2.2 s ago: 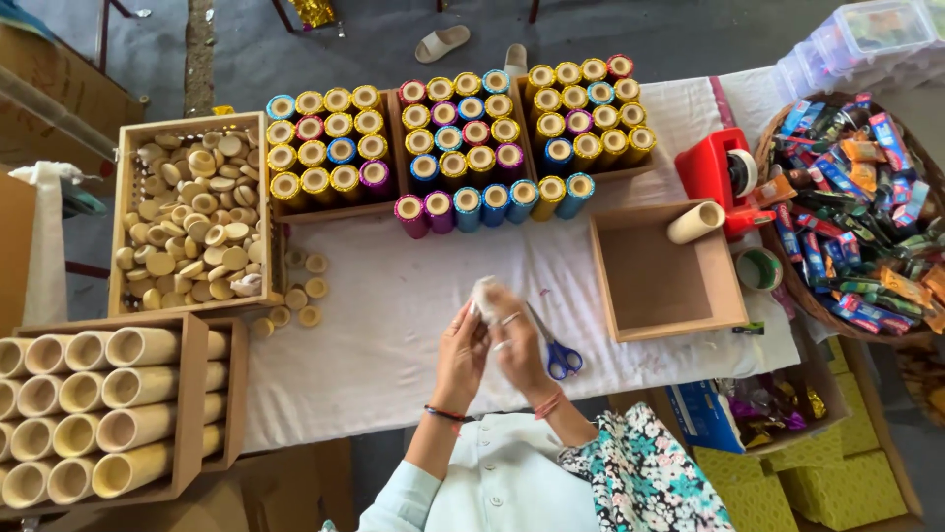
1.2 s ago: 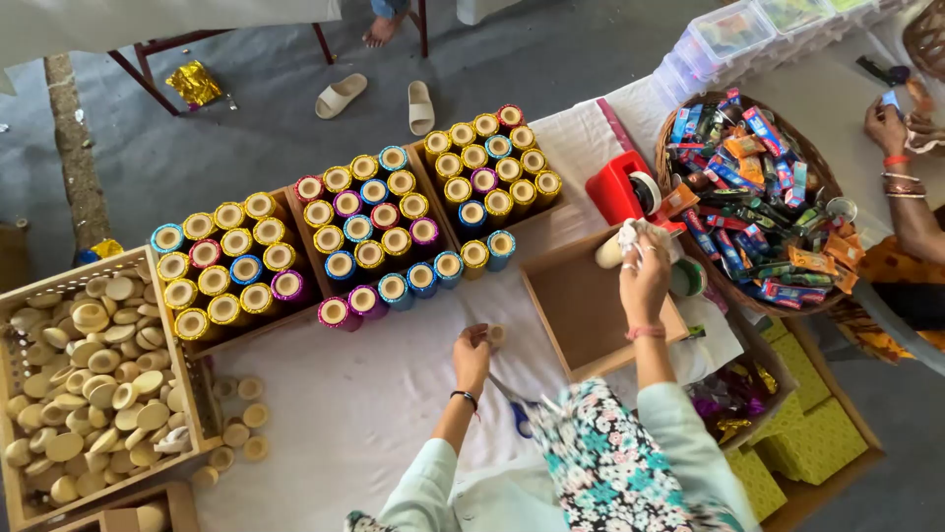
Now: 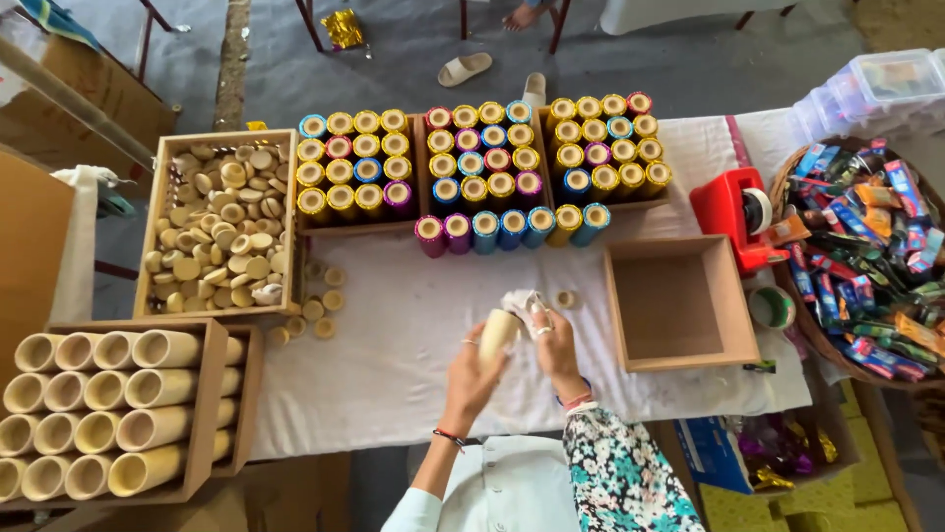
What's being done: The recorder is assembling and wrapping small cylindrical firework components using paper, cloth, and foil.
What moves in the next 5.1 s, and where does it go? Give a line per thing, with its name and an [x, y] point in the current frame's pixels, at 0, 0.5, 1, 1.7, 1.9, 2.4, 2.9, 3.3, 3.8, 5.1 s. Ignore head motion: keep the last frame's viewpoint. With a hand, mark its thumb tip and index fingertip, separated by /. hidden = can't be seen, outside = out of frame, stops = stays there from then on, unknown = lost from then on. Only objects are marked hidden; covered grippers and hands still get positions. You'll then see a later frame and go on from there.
white wiping cloth: [523, 309] [478, 340] [486, 318] [515, 328] [512, 332] [504, 341] [538, 327] [485, 331] [516, 339] [521, 340]
plain cardboard tube: [498, 335] [458, 310] [466, 319] [466, 348] [464, 341] [465, 343] [458, 349] [473, 340] [501, 339] [507, 356]
left hand: [500, 349]/[488, 321] [451, 330]/[461, 316] [465, 336]/[457, 312] [454, 351]/[477, 330] [454, 348]/[476, 328] [457, 349]/[475, 331] [451, 349]/[464, 342] [467, 357]/[484, 344] [510, 356]/[484, 316] [520, 398]/[500, 322]
right hand: [535, 314]/[528, 322] [479, 347]/[472, 316] [488, 339]/[491, 305] [533, 327]/[532, 304] [505, 342]/[527, 309] [507, 339]/[509, 328] [567, 317]/[559, 313] [488, 356]/[488, 325] [504, 344]/[493, 320] [521, 328]/[510, 322]

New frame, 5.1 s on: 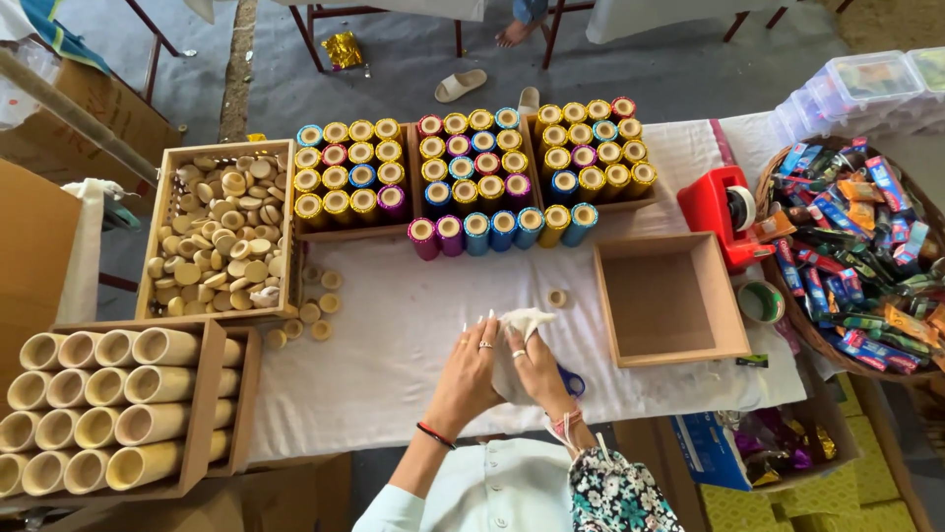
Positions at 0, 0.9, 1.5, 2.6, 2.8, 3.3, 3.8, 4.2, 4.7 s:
white wiping cloth: [517, 340] [491, 373] [502, 339] [509, 369] [498, 359] [492, 370] [521, 388] [519, 334] [509, 310]
plain cardboard tube: [502, 355] [479, 334] [487, 341] [499, 343] [485, 341] [473, 337] [483, 341] [489, 341] [479, 335]
left hand: [514, 394]/[493, 319] [498, 385]/[470, 319] [482, 375]/[478, 324] [511, 407]/[484, 323] [499, 389]/[468, 320] [503, 378]/[450, 316] [521, 399]/[462, 319] [510, 365]/[480, 330] [483, 359]/[455, 319]
right hand: [516, 327]/[506, 323] [494, 350]/[484, 342] [493, 344]/[483, 332] [491, 345]/[484, 336] [488, 350]/[483, 333] [480, 361]/[478, 342] [507, 356]/[491, 340] [516, 338]/[494, 333] [494, 337]/[490, 320]

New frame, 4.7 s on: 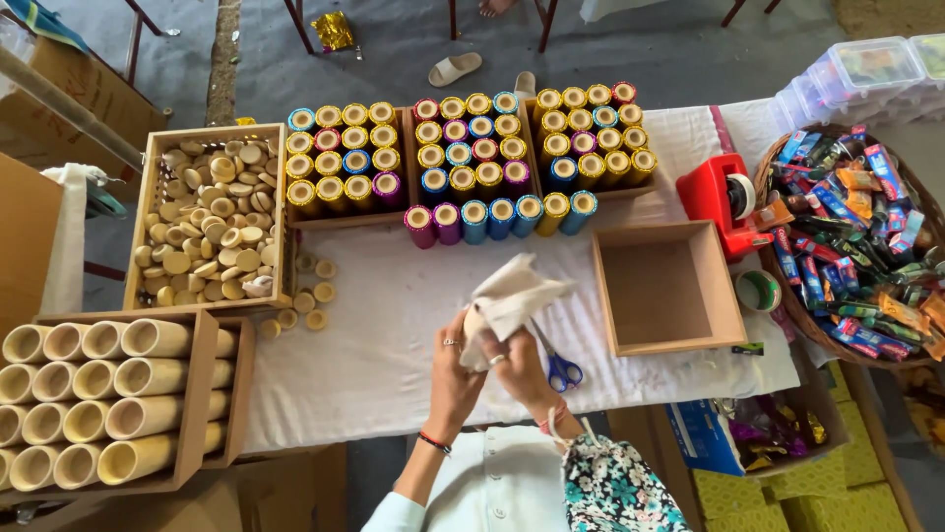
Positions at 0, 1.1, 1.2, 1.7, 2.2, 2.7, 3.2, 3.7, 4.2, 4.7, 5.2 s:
white wiping cloth: [509, 303] [495, 329] [488, 326] [484, 331] [496, 309] [466, 303] [507, 341] [529, 311] [545, 335] [656, 390] [621, 381]
plain cardboard tube: [478, 328] [462, 351] [458, 354] [457, 339] [489, 348] [472, 340] [505, 344] [502, 355] [534, 326] [541, 261] [549, 261]
left hand: [483, 352]/[454, 312] [438, 332]/[459, 345] [436, 333]/[462, 354] [428, 326]/[445, 342] [478, 345]/[494, 343] [465, 340]/[466, 318] [484, 355]/[485, 349] [502, 341]/[508, 349] [526, 302]/[525, 299] [556, 267]/[540, 245] [560, 271]/[545, 247]
right hand: [494, 330]/[490, 312] [490, 347]/[500, 321] [483, 347]/[490, 326] [483, 342]/[488, 327] [501, 320]/[497, 305] [479, 329]/[483, 290] [520, 313]/[512, 311] [522, 325]/[517, 317] [559, 347]/[554, 335] [684, 393]/[674, 387] [647, 385]/[639, 383]

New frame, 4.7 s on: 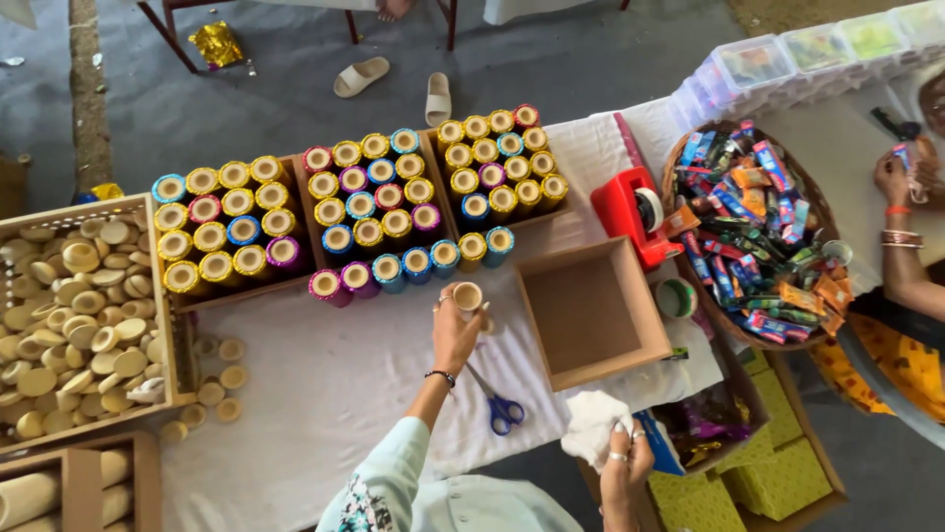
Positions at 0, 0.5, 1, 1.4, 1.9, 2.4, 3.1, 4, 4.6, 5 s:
white wiping cloth: [594, 426] [560, 426] [545, 452] [485, 441] [556, 360] [557, 337] [565, 339] hidden hidden hidden
left hand: [482, 309]/[463, 288] [487, 311]/[469, 287] [527, 441]/[520, 410] [477, 426]/[478, 420] [371, 466]/[385, 461] [338, 487]/[352, 482] [357, 522]/[362, 514] outside outside outside
right hand: [620, 426]/[610, 419] [584, 427]/[577, 423] [545, 438]/[548, 421] [515, 445]/[506, 425] [561, 362]/[563, 353] [567, 354]/[565, 345] [569, 349]/[568, 336] outside outside outside

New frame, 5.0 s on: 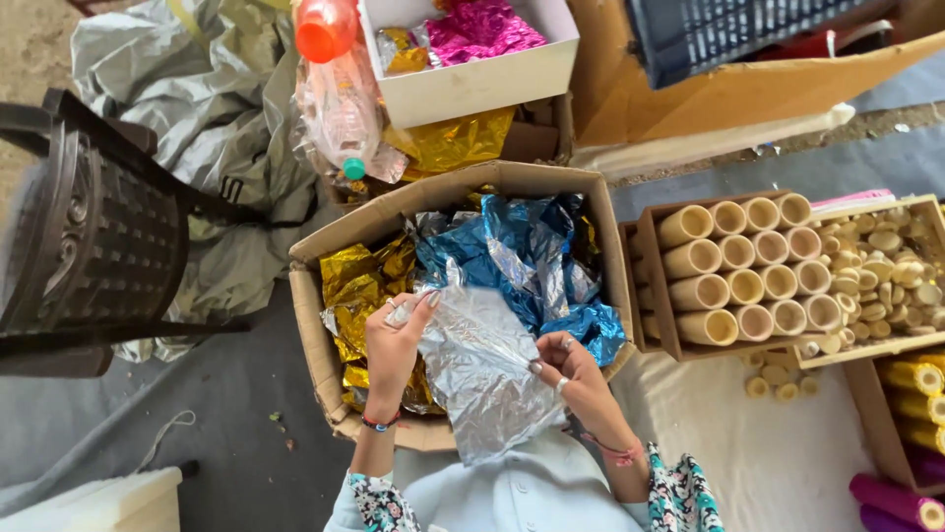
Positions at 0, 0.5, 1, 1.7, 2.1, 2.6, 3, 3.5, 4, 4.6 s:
blue and silver foil sheet: [481, 369] [579, 403] [747, 525] [735, 519] [736, 518] [740, 507] [736, 517] [708, 512] [708, 517] outside
left hand: [431, 302]/[434, 309] [551, 314]/[549, 321] [772, 514]/[793, 492] outside outside [721, 521]/[716, 522] [714, 516]/[719, 515] [684, 493]/[681, 502] [683, 495]/[686, 504] outside
right hand: [535, 368]/[537, 352] [636, 443]/[636, 427] outside outside outside outside outside outside outside outside

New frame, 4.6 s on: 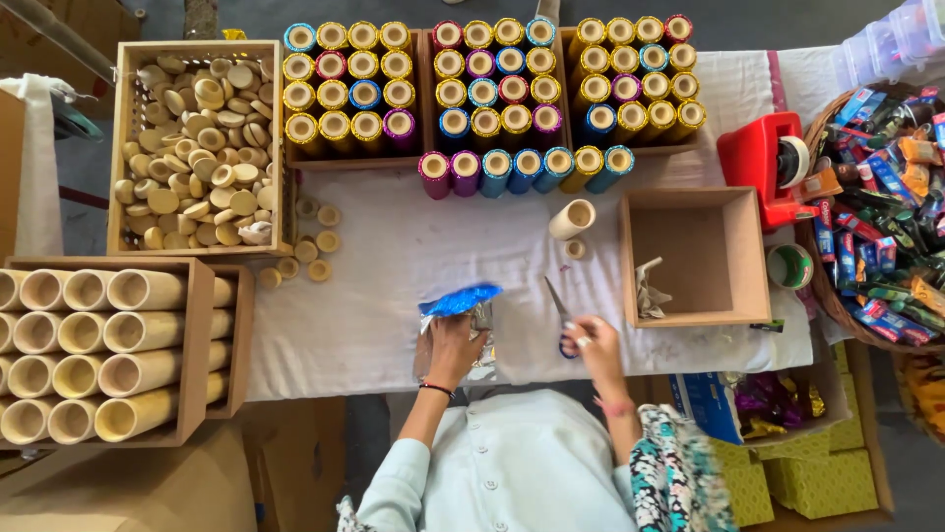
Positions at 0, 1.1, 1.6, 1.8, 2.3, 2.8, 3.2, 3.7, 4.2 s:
plain cardboard tube: [571, 219] [571, 219] [544, 247] [490, 317] [466, 340] [467, 338] [470, 349] [467, 342] [465, 322]
blue and silver foil sheet: [459, 325] [454, 314] [461, 307] [464, 299] [453, 297] [453, 297] [462, 331] [460, 328] [454, 312]
left hand: [487, 334]/[476, 303] [483, 344]/[476, 296] [494, 338]/[482, 279] [477, 327]/[482, 280] [464, 320]/[456, 288] [461, 362]/[462, 358] [456, 347]/[450, 339] [465, 353]/[462, 341] [458, 322]/[452, 315]
right hand: [573, 326]/[572, 326] [643, 331]/[652, 320] [546, 269]/[567, 239] [513, 332]/[519, 297] [491, 352]/[489, 322] [493, 349]/[487, 320] [497, 338]/[488, 322] [501, 334]/[488, 320] [489, 314]/[492, 310]

